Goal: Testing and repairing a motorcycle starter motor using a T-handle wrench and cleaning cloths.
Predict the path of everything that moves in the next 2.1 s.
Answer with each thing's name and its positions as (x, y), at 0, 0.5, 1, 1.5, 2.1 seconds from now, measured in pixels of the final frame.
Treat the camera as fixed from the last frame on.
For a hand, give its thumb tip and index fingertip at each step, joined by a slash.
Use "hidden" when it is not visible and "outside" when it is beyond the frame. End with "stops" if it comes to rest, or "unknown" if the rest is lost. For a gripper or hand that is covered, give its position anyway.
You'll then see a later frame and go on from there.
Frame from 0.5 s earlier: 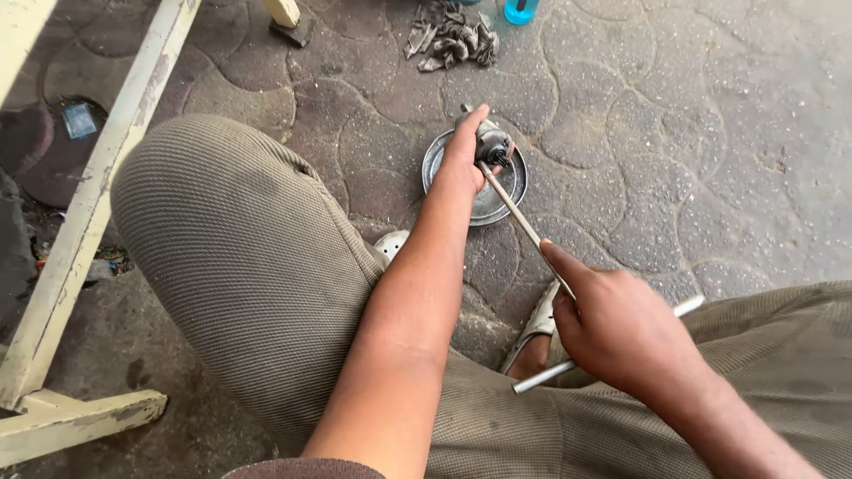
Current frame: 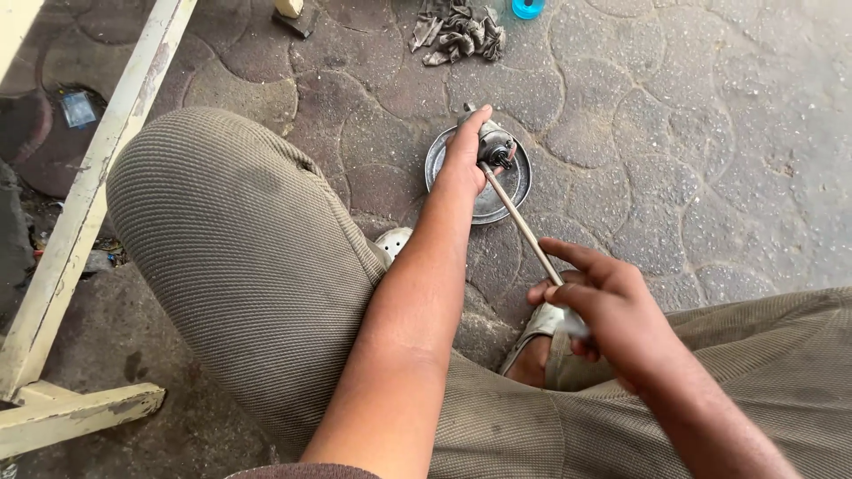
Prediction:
metal starter motor: (493, 141) (494, 140) (501, 141) (521, 135) (505, 141)
steel T-handle wrench: (543, 255) (544, 250) (550, 249) (535, 270) (519, 254)
left hand: (487, 106)/(485, 118) (490, 104)/(489, 118) (494, 103)/(495, 120) (534, 104)/(513, 111) (521, 109)/(506, 113)
right hand: (556, 286)/(546, 237) (561, 279)/(545, 245) (568, 267)/(547, 241) (538, 291)/(542, 300) (508, 246)/(506, 265)

